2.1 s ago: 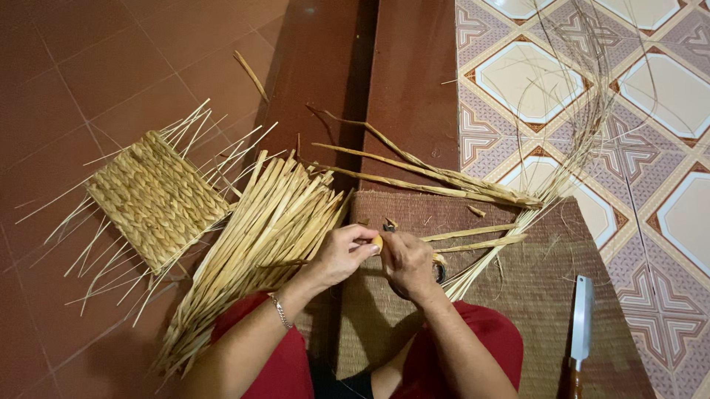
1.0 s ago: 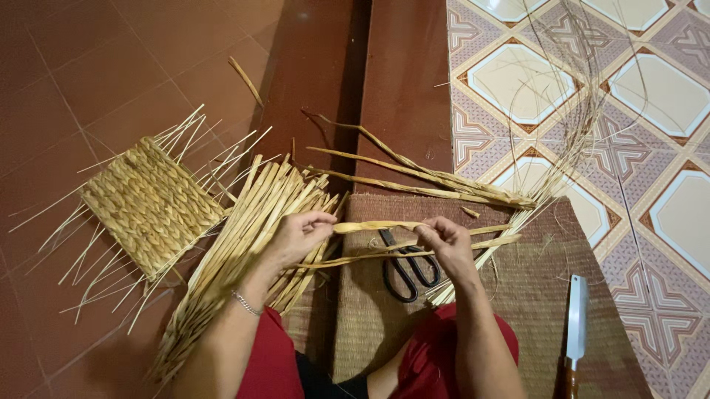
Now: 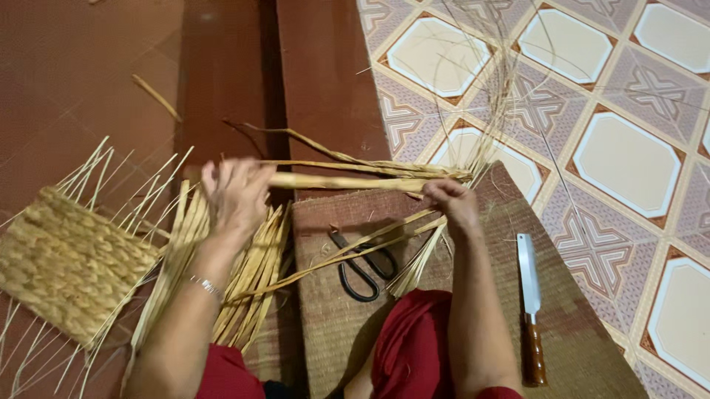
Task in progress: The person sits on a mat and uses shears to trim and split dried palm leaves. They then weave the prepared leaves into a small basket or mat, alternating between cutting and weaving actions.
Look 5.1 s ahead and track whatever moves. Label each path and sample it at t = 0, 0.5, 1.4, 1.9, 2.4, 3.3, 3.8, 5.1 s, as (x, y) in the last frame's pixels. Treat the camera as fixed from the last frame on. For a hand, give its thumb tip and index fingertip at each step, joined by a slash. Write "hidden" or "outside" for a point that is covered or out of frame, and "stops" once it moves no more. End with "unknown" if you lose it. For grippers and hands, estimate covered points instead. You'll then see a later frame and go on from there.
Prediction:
dried palm leaf strip: (333, 182) (359, 157) (339, 156) (339, 156) (339, 156) (339, 156) (339, 156) hidden
dried palm leaf strip: (372, 236) (379, 231) (313, 233) (334, 256) (331, 245) (314, 231) (348, 173) hidden
dried palm leaf strip: (338, 259) (338, 259) (338, 259) (336, 264) (332, 250) (314, 232) (349, 176) hidden
left hand: (266, 177)/(273, 162) (354, 247)/(350, 241) (275, 241)/(275, 238) (308, 271)/(306, 272) (299, 266)/(303, 267) (269, 235)/(266, 221) (259, 248)/(256, 241) (219, 264)/(220, 255)
right hand: (430, 187)/(428, 187) (459, 178)/(467, 171) (367, 233)/(368, 227) (394, 239)/(397, 230) (392, 247)/(387, 243) (378, 239)/(372, 235) (428, 183)/(428, 161) (335, 200)/(330, 186)

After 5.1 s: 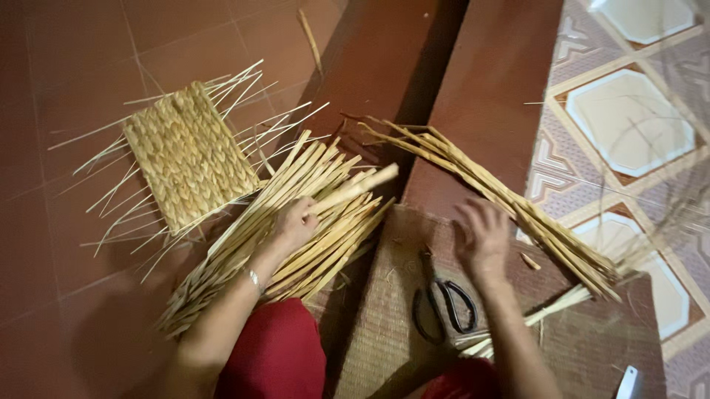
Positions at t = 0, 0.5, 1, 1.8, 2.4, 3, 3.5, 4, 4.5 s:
dried palm leaf strip: (327, 202) (376, 241) (401, 267) (419, 284) (415, 274) (402, 254) (414, 267) (418, 269) (429, 275)
left hand: (313, 220)/(317, 212) (360, 237)/(379, 232) (388, 273)/(390, 279) (415, 302)/(418, 275) (413, 278)/(416, 277) (386, 252)/(386, 251) (414, 267)/(406, 274) (427, 278)/(426, 283) (431, 284)/(430, 295)
right hand: (452, 220)/(456, 205) (421, 287)/(415, 266) (431, 277)/(429, 273) (436, 278)/(432, 279) (426, 283)/(427, 282) (452, 279)/(446, 274) (434, 276)/(428, 274) (438, 272)/(429, 267) (453, 265)/(438, 269)

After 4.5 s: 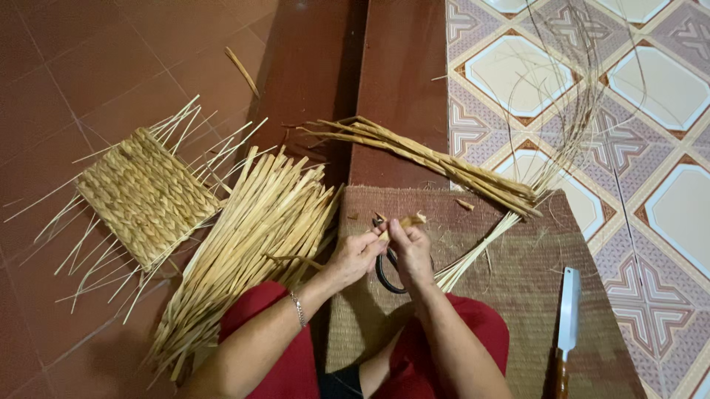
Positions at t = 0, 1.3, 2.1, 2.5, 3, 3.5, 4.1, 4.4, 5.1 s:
dried palm leaf strip: (379, 236) (402, 175) (415, 154) (415, 154) hidden hidden hidden hidden hidden
dried palm leaf strip: hidden hidden hidden (295, 244) (316, 221) (332, 221) (357, 230) (353, 227) (373, 238)
left hand: (382, 242)/(385, 253) (340, 160)/(347, 154) (287, 251)/(282, 252) (296, 261)/(299, 263) (301, 230)/(306, 231) (330, 223)/(334, 214) (349, 239)/(352, 243) (343, 226)/(344, 225) (372, 248)/(379, 232)
right hand: (395, 221)/(385, 228) (517, 205)/(514, 204) (526, 209)/(554, 207) (500, 198)/(508, 195) (402, 200)/(404, 193) (385, 234)/(384, 231) (384, 226)/(379, 225) (378, 236)/(376, 233) (381, 230)/(379, 230)

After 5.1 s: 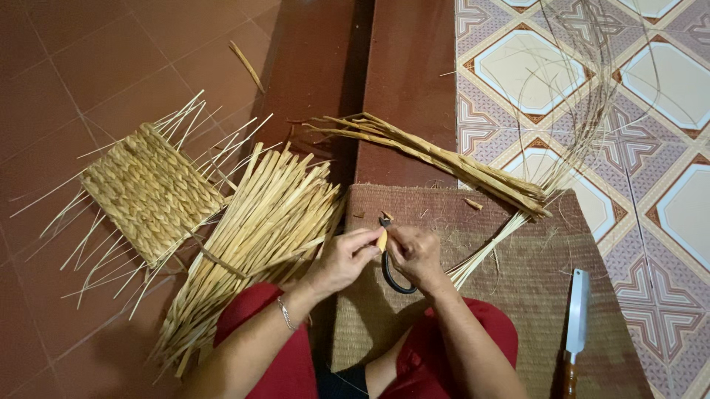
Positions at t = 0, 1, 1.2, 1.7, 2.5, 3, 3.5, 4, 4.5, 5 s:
dried palm leaf strip: (379, 241) (354, 225) (349, 220) (397, 174) (431, 164) (447, 173) (447, 173) (447, 173) hidden hidden
dried palm leaf strip: hidden hidden hidden hidden (297, 254) (288, 234) (319, 214) (359, 245) (354, 231) (358, 228)
left hand: (379, 250)/(385, 234) (332, 233)/(330, 237) (321, 220)/(322, 220) (376, 168)/(383, 152) (293, 258)/(292, 252) (290, 237)/(293, 240) (312, 216)/(319, 204) (346, 250)/(349, 256) (339, 226)/(340, 226) (351, 231)/(347, 219)
right hand: (387, 232)/(386, 232) (416, 230)/(421, 232) (421, 229)/(423, 232) (480, 221)/(480, 217) (501, 206)/(507, 206) (435, 214)/(432, 217) (381, 237)/(377, 225) (401, 229)/(401, 237) (383, 245)/(379, 247) (375, 247)/(369, 235)

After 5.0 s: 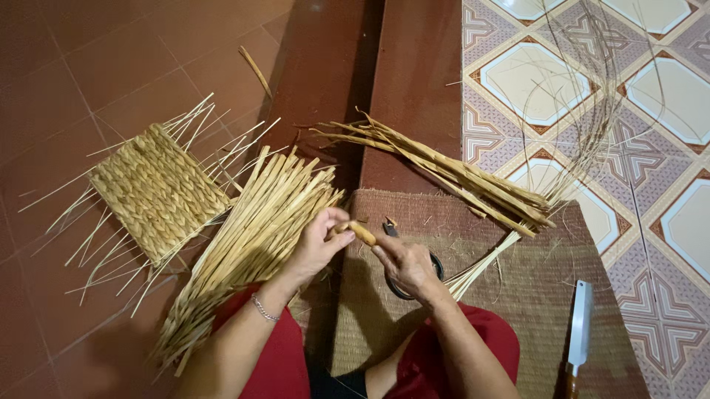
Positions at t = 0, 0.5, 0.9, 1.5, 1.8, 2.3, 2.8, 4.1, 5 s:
dried palm leaf strip: (359, 231) (365, 244) (376, 246) (380, 248) (373, 238) (373, 231) (387, 240) (352, 251) (357, 244)
left hand: (353, 233)/(349, 221) (353, 241)/(353, 243) (373, 256)/(378, 239) (378, 251)/(377, 247) (368, 237)/(372, 241) (358, 240)/(368, 229) (370, 251)/(376, 256) (355, 231)/(356, 229) (352, 218)/(353, 214)
right hand: (375, 250)/(370, 238) (381, 250)/(377, 250) (389, 244)/(386, 242) (386, 249)/(385, 241) (380, 247)/(378, 239) (408, 229)/(404, 218) (429, 220)/(424, 221) (400, 246)/(407, 238) (396, 263)/(396, 239)

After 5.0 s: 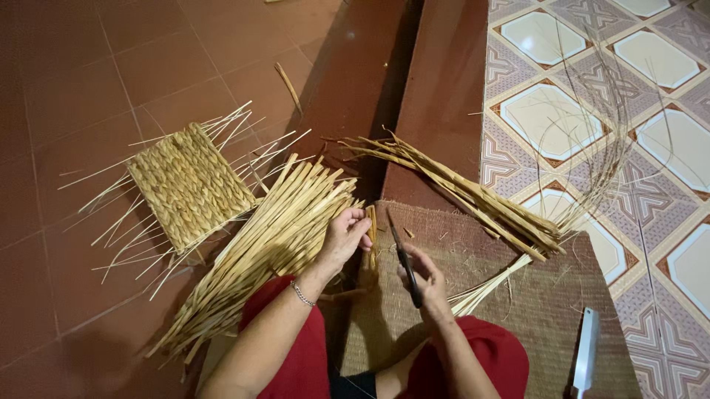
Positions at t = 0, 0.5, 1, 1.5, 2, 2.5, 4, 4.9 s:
black-handled shears: (405, 262) (398, 274) (394, 277) (395, 277) (392, 278) (397, 281) (401, 277) (401, 277)
dried palm leaf strip: (371, 246) (376, 251) (379, 255) (378, 256) (379, 256) (376, 269) (396, 250) (397, 242)
left hand: (368, 221)/(369, 218) (377, 230)/(380, 229) (376, 231)/(380, 234) (376, 230)/(378, 230) (376, 232)/(378, 235) (379, 237)/(381, 240) (394, 258)/(392, 259) (394, 245)/(393, 253)
right hand: (406, 266)/(408, 246) (381, 276)/(404, 234) (384, 274)/(401, 241) (384, 275)/(399, 239) (383, 274)/(393, 245) (386, 272)/(395, 243) (408, 247)/(404, 250) (399, 248)/(392, 245)

